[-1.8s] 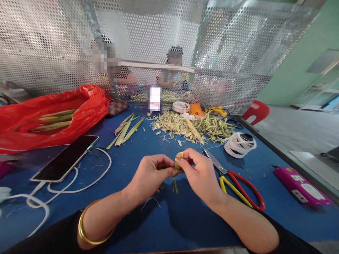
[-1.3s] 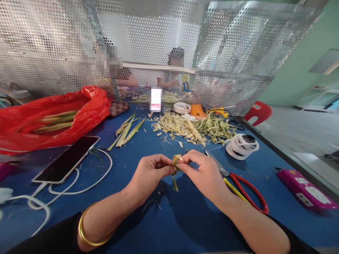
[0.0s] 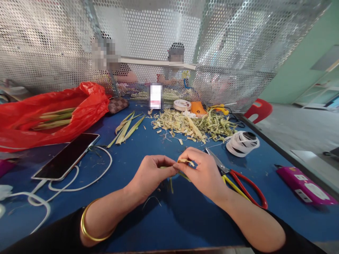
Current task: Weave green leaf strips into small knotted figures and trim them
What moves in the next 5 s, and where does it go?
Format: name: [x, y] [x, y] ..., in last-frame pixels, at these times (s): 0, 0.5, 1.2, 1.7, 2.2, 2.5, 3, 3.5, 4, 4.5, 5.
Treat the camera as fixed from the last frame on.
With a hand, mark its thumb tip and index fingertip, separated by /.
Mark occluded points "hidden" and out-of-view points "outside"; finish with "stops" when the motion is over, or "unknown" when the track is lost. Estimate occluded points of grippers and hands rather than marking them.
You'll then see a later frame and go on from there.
woven green leaf figure: [175, 167] [177, 167] [176, 160] [177, 162] [172, 162] [171, 163] [173, 164] [173, 165] [169, 164] [171, 162] [172, 169]
left hand: [180, 169]/[180, 169] [182, 170]/[179, 167] [180, 162]/[177, 159] [179, 162]/[179, 162] [175, 161]/[173, 163] [174, 161]/[174, 163] [174, 160]/[175, 162] [177, 164]/[176, 164] [173, 161]/[173, 164] [179, 165]/[176, 164] [173, 171]/[181, 168]
right hand: [177, 163]/[181, 167] [179, 162]/[182, 167] [179, 156]/[183, 166] [178, 159]/[181, 168] [178, 160]/[177, 155] [180, 162]/[174, 163] [182, 164]/[179, 169] [179, 165]/[179, 167] [182, 169]/[173, 167] [180, 165]/[180, 170] [179, 167]/[181, 171]

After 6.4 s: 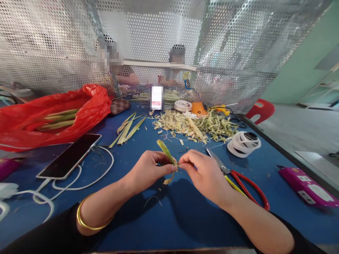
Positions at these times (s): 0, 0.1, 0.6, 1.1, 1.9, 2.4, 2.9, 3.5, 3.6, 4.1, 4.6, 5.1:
woven green leaf figure: [174, 165] [174, 166] [174, 166] [170, 162] [170, 160] [171, 164] [172, 162] [173, 164] [173, 164] [169, 164] [171, 164] [166, 163]
left hand: [178, 168]/[178, 168] [178, 169]/[179, 169] [180, 168]/[178, 173] [174, 162]/[175, 165] [175, 165]/[176, 165] [176, 165]/[177, 166] [181, 167]/[181, 167] [180, 164]/[180, 166] [179, 163]/[179, 166] [176, 161]/[174, 168] [176, 160]/[174, 162] [171, 158]/[171, 161]
right hand: [183, 163]/[181, 168] [182, 165]/[182, 170] [180, 164]/[181, 166] [180, 163]/[173, 160] [178, 161]/[182, 171] [182, 164]/[177, 167] [181, 160]/[184, 170] [179, 160]/[182, 171] [179, 160]/[182, 170] [179, 158]/[182, 160] [184, 155]/[185, 154] [199, 158]/[197, 159]

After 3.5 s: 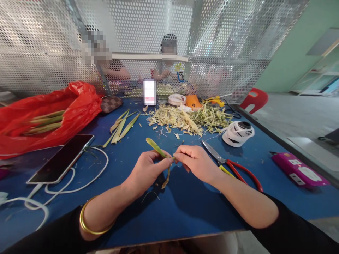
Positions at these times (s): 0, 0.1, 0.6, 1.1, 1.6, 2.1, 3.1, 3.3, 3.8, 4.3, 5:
woven green leaf figure: [168, 159] [168, 159] [164, 159] [165, 159] [161, 158] [162, 157] [160, 157] [163, 158] [166, 161] [169, 163] [168, 164]
short thin white tie string: hidden hidden hidden hidden [190, 158] [189, 156] [173, 152] [171, 153] [169, 157] [170, 157] [172, 158]
left hand: [175, 158]/[175, 161] [174, 158]/[174, 161] [171, 156]/[168, 163] [171, 155]/[169, 157] [165, 153]/[166, 157] [166, 151]/[167, 154] [165, 150]/[166, 156] [168, 152]/[169, 159] [173, 160]/[173, 164] stops
right hand: [174, 155]/[178, 165] [174, 155]/[177, 164] [174, 153]/[177, 155] [179, 150]/[180, 148] [194, 151]/[193, 152] [197, 153]/[196, 157] [176, 153]/[178, 159] [177, 150]/[175, 156] [172, 156]/[173, 160] [173, 154]/[174, 158] [175, 153]/[176, 157]

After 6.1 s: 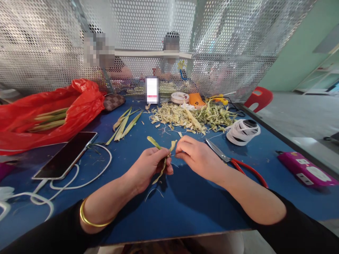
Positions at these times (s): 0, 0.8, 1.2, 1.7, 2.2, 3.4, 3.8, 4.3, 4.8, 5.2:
woven green leaf figure: [166, 157] [175, 160] [170, 157] [161, 145] [173, 159] [161, 147] [170, 160] [164, 150] [163, 151] [173, 164]
short thin white tie string: [172, 156] [178, 161] [178, 157] [173, 153] hidden [165, 166] [176, 161] [171, 154] [165, 174] [179, 160]
left hand: [172, 150]/[172, 161] [179, 158]/[181, 163] [176, 161]/[177, 164] [168, 149]/[168, 147] [176, 165]/[180, 168] [169, 149]/[168, 148] [178, 166]/[177, 167] [174, 152]/[173, 152] [166, 151]/[171, 152] [177, 168]/[179, 166]
right hand: [178, 153]/[178, 157] [180, 150]/[180, 156] [178, 151]/[180, 156] [172, 155]/[175, 160] [180, 151]/[178, 156] [175, 174]/[173, 183] [180, 153]/[180, 161] [179, 154]/[178, 159] [172, 170]/[172, 180] [179, 146]/[181, 154]

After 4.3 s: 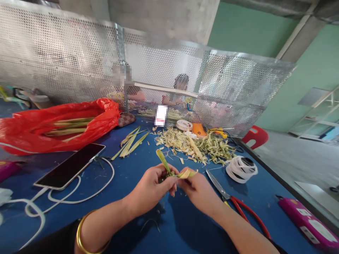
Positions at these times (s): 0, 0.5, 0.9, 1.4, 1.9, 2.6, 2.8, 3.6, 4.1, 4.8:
woven green leaf figure: [170, 175] [168, 175] [176, 191] [169, 176] [166, 171] [177, 198] [177, 189] [165, 172] [169, 177] [175, 188]
short thin white tie string: [175, 179] [167, 200] [182, 188] [179, 185] [169, 184] [180, 192] [180, 190] [173, 183] [177, 181] [158, 176]
left hand: [179, 178]/[178, 178] [171, 176]/[175, 177] [180, 196]/[182, 194] [175, 178]/[177, 179] [171, 173]/[173, 178] [177, 206]/[181, 207] [182, 194]/[183, 187] [172, 174]/[174, 180] [172, 179]/[174, 184] [159, 189]/[166, 182]
right hand: [181, 181]/[180, 187] [176, 198]/[174, 208] [183, 173]/[185, 182] [180, 183]/[180, 189] [176, 195]/[175, 204] [183, 178]/[185, 185] [179, 180]/[183, 185] [179, 184]/[179, 194] [183, 176]/[183, 184] [178, 185]/[178, 191]

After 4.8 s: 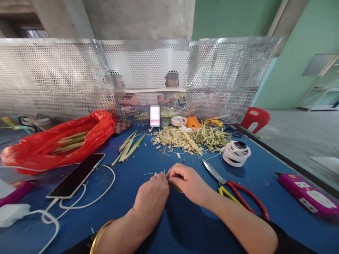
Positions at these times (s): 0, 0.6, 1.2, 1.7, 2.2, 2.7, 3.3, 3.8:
woven green leaf figure: [170, 182] [164, 190] stops
short thin white tie string: [154, 174] [162, 187] [160, 185] [164, 179] [167, 184] stops
left hand: [156, 185]/[164, 179] [153, 183]/[161, 182] [154, 183]/[154, 188] [164, 177]/[163, 184] [167, 185]/[169, 185] [170, 184]/[168, 185] [169, 180]/[167, 180] [169, 184]/[166, 182]
right hand: [171, 179]/[172, 184] [175, 186]/[169, 189] [176, 195]/[173, 204] [176, 195]/[173, 205] [172, 181]/[174, 187] [175, 177]/[169, 175] [172, 183]/[170, 188] [174, 180]/[165, 170]

